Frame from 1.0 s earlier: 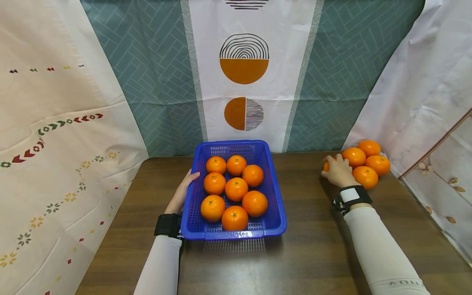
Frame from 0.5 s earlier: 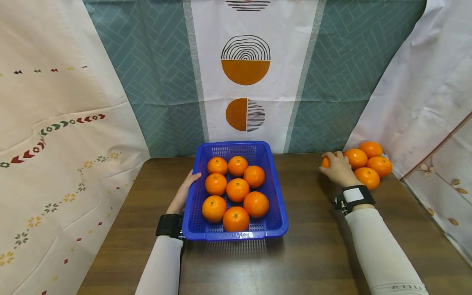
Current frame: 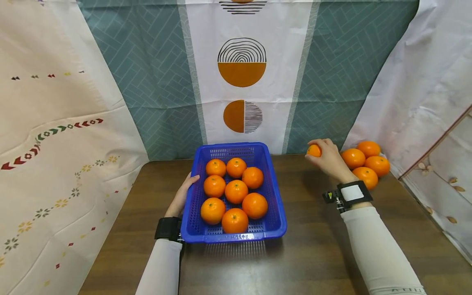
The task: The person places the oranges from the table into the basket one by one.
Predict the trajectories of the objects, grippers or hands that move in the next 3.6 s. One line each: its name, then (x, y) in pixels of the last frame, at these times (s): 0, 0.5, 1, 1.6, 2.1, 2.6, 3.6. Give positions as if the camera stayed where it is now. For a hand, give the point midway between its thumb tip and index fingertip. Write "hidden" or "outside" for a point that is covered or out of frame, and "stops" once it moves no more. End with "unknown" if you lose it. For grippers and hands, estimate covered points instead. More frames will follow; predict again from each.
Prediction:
orange: (316, 152) (306, 146) (288, 141) (265, 142) (251, 145) (246, 149) (250, 155)
right hand: (307, 151) (297, 143) (280, 136) (256, 136) (242, 138) (238, 143) (242, 153)

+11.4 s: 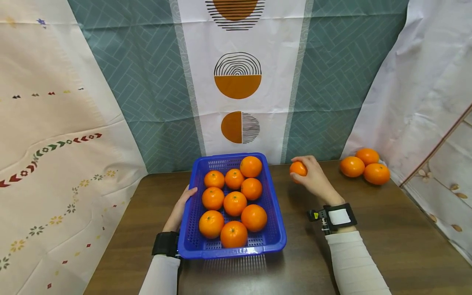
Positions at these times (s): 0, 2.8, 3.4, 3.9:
orange: (299, 170) (227, 177) (226, 179) (225, 180)
right hand: (291, 168) (216, 178) (213, 182) (212, 182)

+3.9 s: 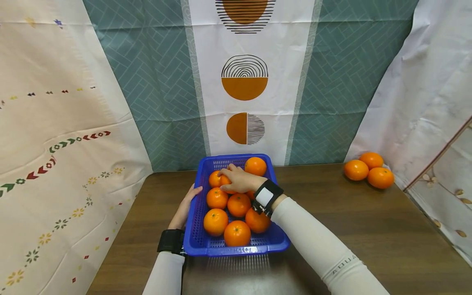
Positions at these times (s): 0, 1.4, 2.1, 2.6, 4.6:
right hand: (217, 182) (236, 154) (279, 145) (304, 146) (347, 163)

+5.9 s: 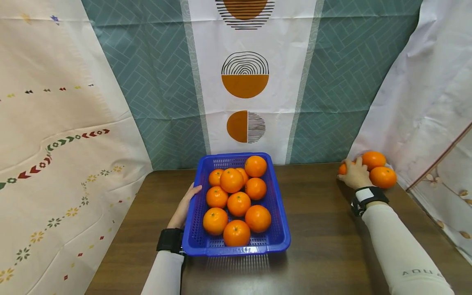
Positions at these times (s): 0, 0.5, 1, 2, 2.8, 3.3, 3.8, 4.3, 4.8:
orange: (349, 170) (347, 170) (325, 153) (293, 148) (255, 167) (247, 184) (251, 189) (254, 192) (256, 192)
right hand: (340, 170) (337, 168) (318, 149) (283, 144) (243, 167) (235, 184) (239, 191) (242, 195) (242, 193)

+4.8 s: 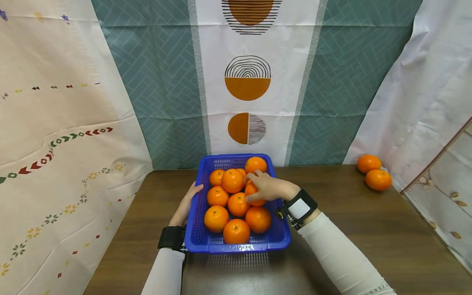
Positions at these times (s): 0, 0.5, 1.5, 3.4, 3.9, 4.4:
right hand: (243, 192) (246, 188) (287, 152) (371, 160) (380, 166) (376, 168)

